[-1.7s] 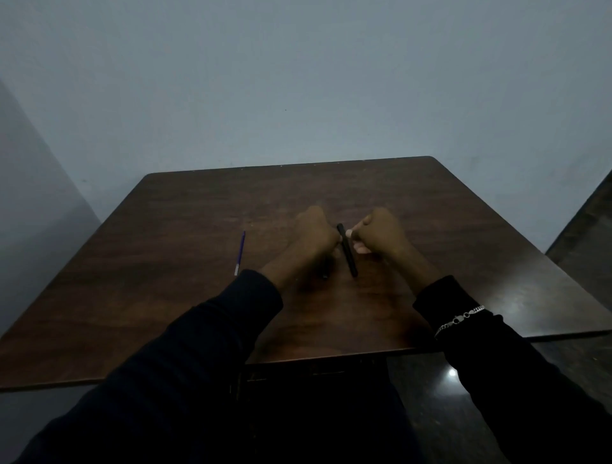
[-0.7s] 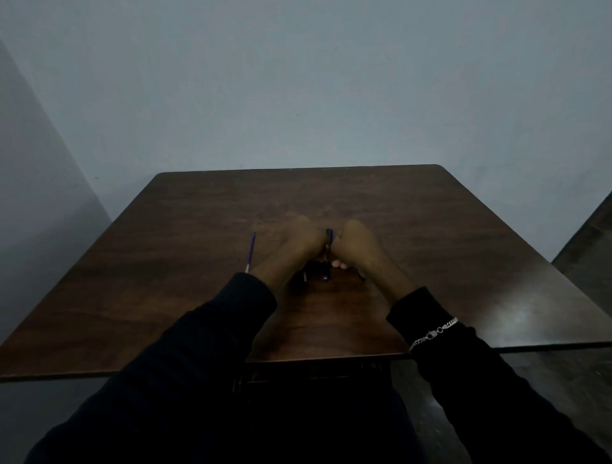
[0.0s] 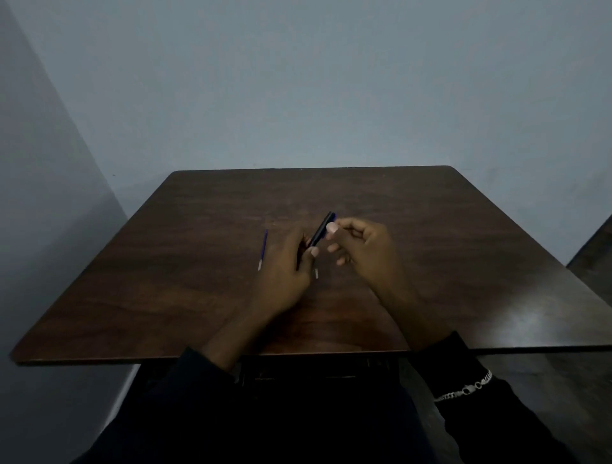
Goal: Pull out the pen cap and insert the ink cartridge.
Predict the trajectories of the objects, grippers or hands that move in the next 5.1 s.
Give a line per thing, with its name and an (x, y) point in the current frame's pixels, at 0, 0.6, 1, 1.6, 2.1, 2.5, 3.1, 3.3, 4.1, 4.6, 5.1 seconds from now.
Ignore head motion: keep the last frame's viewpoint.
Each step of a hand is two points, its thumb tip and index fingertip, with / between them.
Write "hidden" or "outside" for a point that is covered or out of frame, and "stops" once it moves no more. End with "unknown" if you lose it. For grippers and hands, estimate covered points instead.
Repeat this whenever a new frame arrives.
black pen barrel: (305, 255) (303, 269) (292, 268) (287, 266) (288, 266) (295, 277) stops
dark blue pen cap: (327, 222) (321, 247) (340, 242) (328, 267) (328, 273) stops
blue-tipped pen grip section: hidden hidden (310, 248) (304, 243) (305, 245) (318, 261) (329, 259) stops
left hand: (312, 246)/(309, 251) (309, 263)/(306, 272) (299, 258)/(295, 278) (295, 255)/(294, 273) (297, 255)/(298, 273) (311, 267)/(310, 270) (313, 268)/(315, 276) (311, 267)/(314, 274) (313, 269)/(314, 277) (313, 270)/(316, 275) (313, 270)/(318, 270)
right hand: (334, 226)/(329, 231) (324, 243)/(318, 251) (345, 234)/(338, 241) (333, 257)/(334, 255) (349, 249)/(344, 260) (319, 248)/(320, 252) (326, 261)/(320, 261) (323, 260)/(320, 244) (323, 267)/(318, 264) (323, 268)/(316, 263) (322, 270)/(314, 255)

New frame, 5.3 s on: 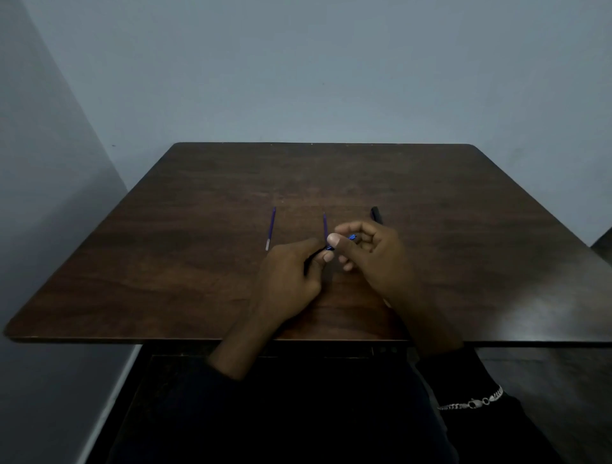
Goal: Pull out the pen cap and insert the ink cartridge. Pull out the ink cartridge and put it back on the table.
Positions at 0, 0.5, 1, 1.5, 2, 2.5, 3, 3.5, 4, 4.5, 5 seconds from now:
black pen barrel: (310, 260) (310, 259) (302, 258) (293, 252) (293, 252) (293, 249) (277, 246) (237, 242) (236, 242) (242, 246) (246, 247)
blue-tipped pen grip section: (345, 241) (349, 237) (378, 219) (361, 250) stops
blue ink cartridge: hidden hidden (325, 244) (314, 235) (314, 234) (313, 231) (328, 197) (283, 230) stops
left hand: (326, 250)/(329, 253) (327, 247)/(323, 261) (317, 244)/(313, 266) (306, 237)/(290, 260) (306, 237)/(292, 261) (304, 233)/(297, 258) (292, 230)/(288, 255) (248, 227)/(238, 252) (248, 227)/(238, 252) (258, 231)/(252, 254) (260, 232)/(255, 254)
right hand: (332, 236)/(333, 229) (338, 236)/(344, 213) (371, 214)/(386, 191) (353, 243)/(360, 238) (350, 239)/(360, 238) (326, 223)/(324, 224) (341, 171)/(336, 178) (285, 212)/(289, 211) (286, 204)/(288, 213) (321, 213)/(326, 214) (317, 216)/(316, 220)

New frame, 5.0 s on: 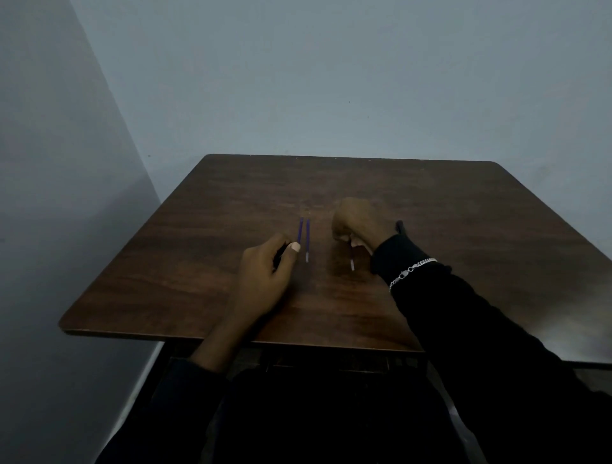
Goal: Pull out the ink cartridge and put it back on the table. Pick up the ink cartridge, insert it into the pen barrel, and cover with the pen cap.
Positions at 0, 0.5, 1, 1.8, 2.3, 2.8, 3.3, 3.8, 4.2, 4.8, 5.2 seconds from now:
black pen barrel: (279, 255) (290, 261) (331, 264) stops
blue-tipped pen grip section: (384, 263) (384, 263) (384, 263) (384, 263) (384, 263) (384, 263) (384, 262) (383, 264) (390, 264) (385, 214) (376, 223)
blue ink cartridge: (351, 249) (354, 213) (388, 213) (377, 222) (353, 245) stops
left hand: (293, 242)/(288, 262) (304, 249)/(306, 265) (341, 255)/(352, 259) (341, 257)/(352, 260) (340, 256)/(349, 261) (339, 256)/(349, 262) (339, 256)/(350, 262) stops
right hand: (343, 228)/(344, 232) (355, 198)/(352, 203) (391, 201)/(385, 200) (378, 214)/(374, 212) (361, 234)/(357, 219) (373, 220)/(364, 220) (385, 250)/(386, 251) (382, 258)/(389, 253) (382, 255)/(386, 258) (387, 211)/(384, 204) (379, 221)/(377, 215)

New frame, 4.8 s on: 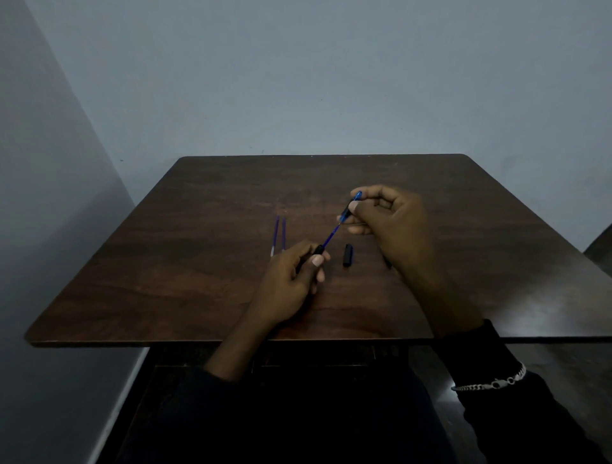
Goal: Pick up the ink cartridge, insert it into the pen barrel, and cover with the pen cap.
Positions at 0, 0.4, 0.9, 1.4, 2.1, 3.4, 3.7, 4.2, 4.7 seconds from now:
blue-tipped pen grip section: (351, 207) (343, 216) (331, 233) (331, 247) (334, 249) (335, 253) (339, 243) (327, 237) (326, 235)
left hand: (316, 252)/(326, 258) (316, 253)/(326, 258) (315, 254)/(321, 264) (321, 257)/(326, 266) (322, 259)/(329, 265) (323, 260)/(329, 268) (321, 258)/(323, 270) (315, 252)/(314, 267) (313, 253)/(313, 268)
right hand: (355, 204)/(351, 198) (348, 215)/(346, 209) (335, 233)/(330, 223) (325, 227)/(354, 257) (321, 230)/(348, 256) (326, 234)/(352, 261) (334, 246)/(332, 247) (347, 196)/(346, 219) (332, 254)/(348, 255)

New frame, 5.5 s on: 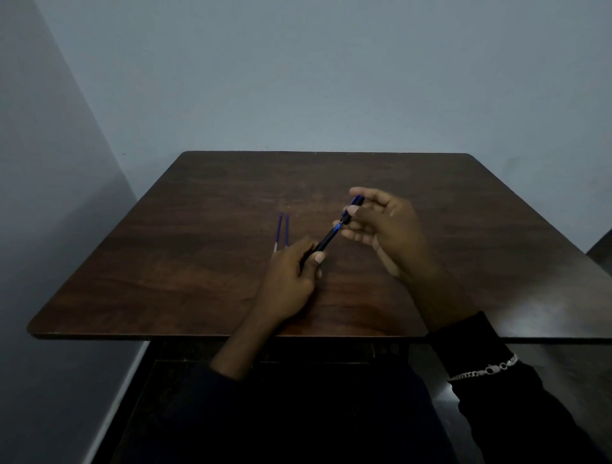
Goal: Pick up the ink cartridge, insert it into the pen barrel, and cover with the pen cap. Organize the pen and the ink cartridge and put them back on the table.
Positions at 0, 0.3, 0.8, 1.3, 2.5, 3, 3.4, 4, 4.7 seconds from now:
black pen barrel: (307, 257) (308, 258) (307, 258) (306, 259) (350, 242) (364, 251) (365, 246) stops
dark blue pen cap: (353, 209) (354, 206) (344, 215) (337, 229) (355, 207) (363, 225) stops
left hand: (317, 250)/(317, 265) (318, 251)/(319, 264) (317, 252)/(316, 265) (316, 252)/(315, 268) (350, 230)/(351, 241) (364, 226)/(359, 233) (362, 229)/(360, 232) (356, 231)/(356, 235) (323, 217)/(320, 225)
right hand: (350, 210)/(350, 195) (352, 208)/(351, 191) (342, 219)/(339, 200) (339, 228)/(338, 214) (356, 221)/(357, 225) (376, 233)/(379, 235) (365, 242)/(367, 241) (365, 243)/(363, 220) (337, 230)/(346, 233)

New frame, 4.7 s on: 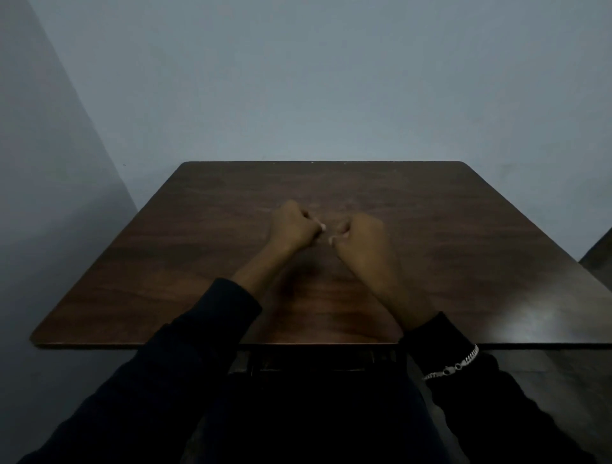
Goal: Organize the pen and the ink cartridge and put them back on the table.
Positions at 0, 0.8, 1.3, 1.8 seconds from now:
blue ink cartridge: (286, 244) (288, 245) (325, 248) (327, 249)
blue ink cartridge: (277, 243) (278, 244) (316, 250) (318, 250)
left hand: (320, 227)/(316, 234) (282, 231)/(270, 233) (315, 246)/(311, 247) (320, 244)/(316, 240)
right hand: (333, 238)/(342, 242) (283, 229)/(292, 242) (321, 230)/(329, 247) (321, 229)/(330, 249)

